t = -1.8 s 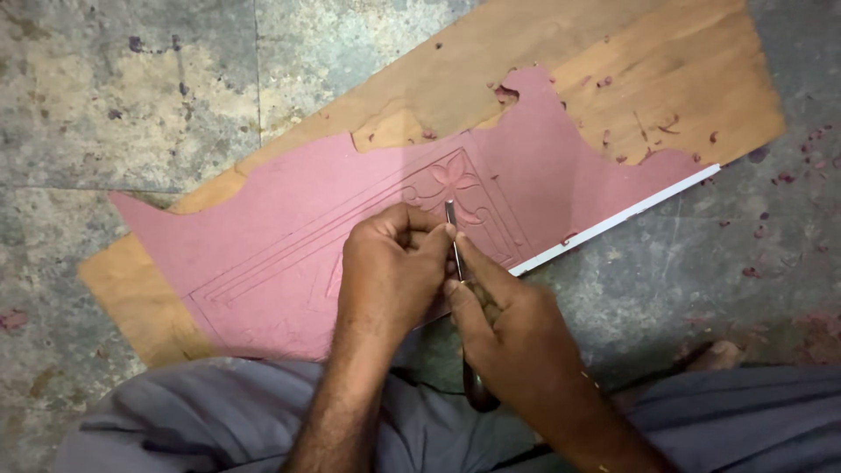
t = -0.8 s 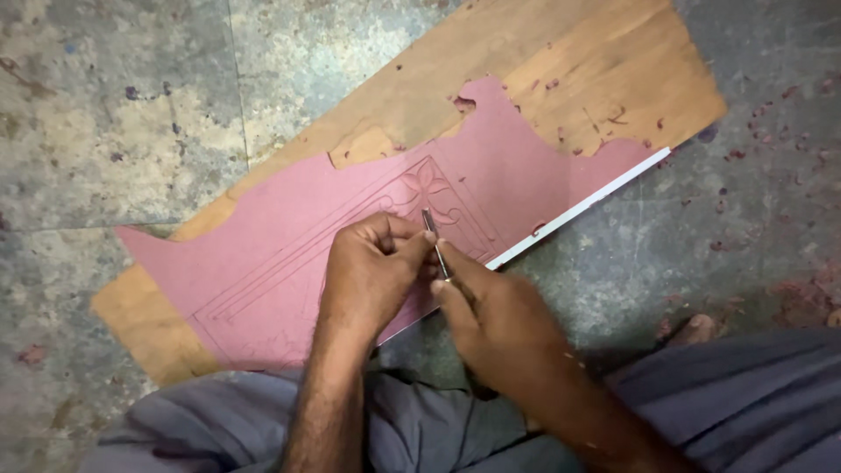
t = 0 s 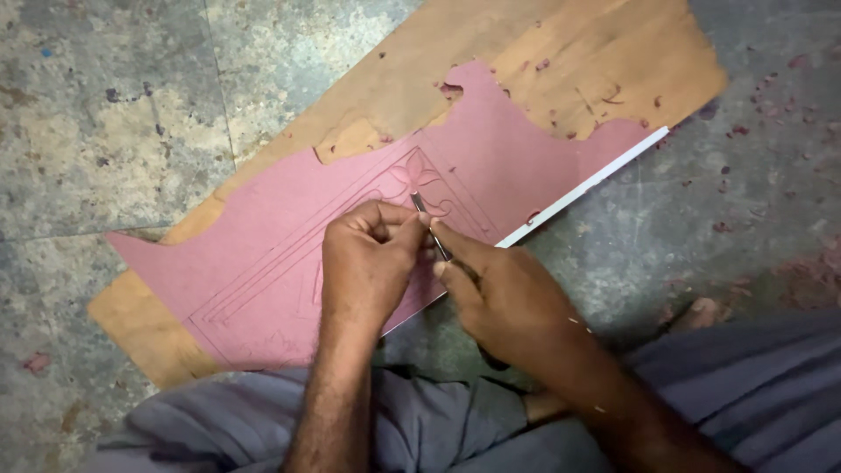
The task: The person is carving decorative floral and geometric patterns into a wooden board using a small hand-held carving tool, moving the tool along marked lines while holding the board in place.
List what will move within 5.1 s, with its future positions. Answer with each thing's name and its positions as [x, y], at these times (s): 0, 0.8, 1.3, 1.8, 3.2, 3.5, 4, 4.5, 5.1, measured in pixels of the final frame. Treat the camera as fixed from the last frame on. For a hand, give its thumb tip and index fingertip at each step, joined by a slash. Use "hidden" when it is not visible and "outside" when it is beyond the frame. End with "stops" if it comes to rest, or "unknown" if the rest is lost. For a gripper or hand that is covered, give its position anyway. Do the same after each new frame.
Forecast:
small carving chisel with dark handle: [447, 260] [444, 261] [440, 259] [441, 238] [542, 173] [538, 174] [532, 181] [507, 206] [494, 220]
left hand: [422, 214]/[424, 226] [417, 207]/[421, 219] [420, 212]/[422, 220] [413, 199]/[412, 194] [446, 223]/[446, 207] [465, 234]/[464, 217] [442, 227]/[440, 192] [230, 293]/[207, 273] [368, 180]/[337, 138]
right hand: [442, 271]/[437, 219] [433, 266]/[431, 219] [432, 270]/[433, 222] [434, 242]/[436, 193] [541, 166]/[543, 113] [537, 162]/[549, 101] [526, 177]/[529, 151] [498, 214]/[505, 200] [479, 234]/[486, 200]

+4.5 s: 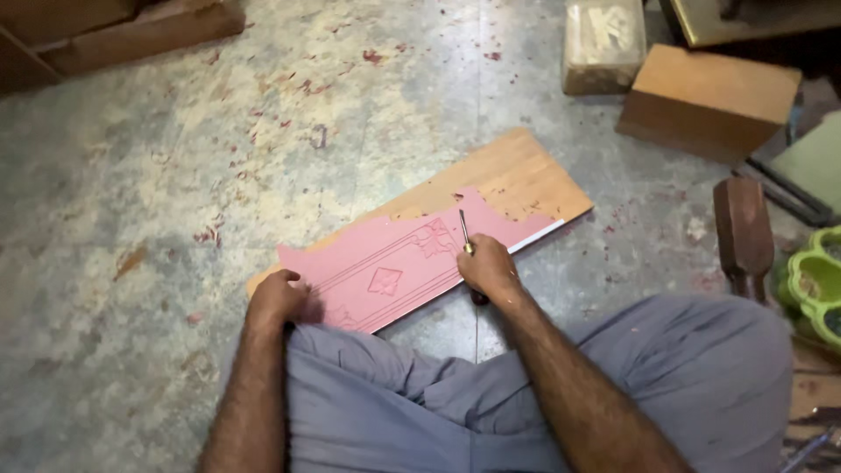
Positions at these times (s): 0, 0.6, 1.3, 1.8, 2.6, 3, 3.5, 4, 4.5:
small carving chisel with dark handle: [470, 254] [464, 266] [459, 226] [426, 244] [425, 249] stops
left hand: [307, 284]/[298, 275] [405, 224]/[397, 206] [380, 228]/[375, 201] [411, 238]/[424, 249] [403, 236]/[415, 248] stops
right hand: [465, 254]/[470, 253] [455, 270]/[462, 258] [450, 233]/[456, 225] [407, 239]/[403, 225] [410, 243]/[410, 243] stops

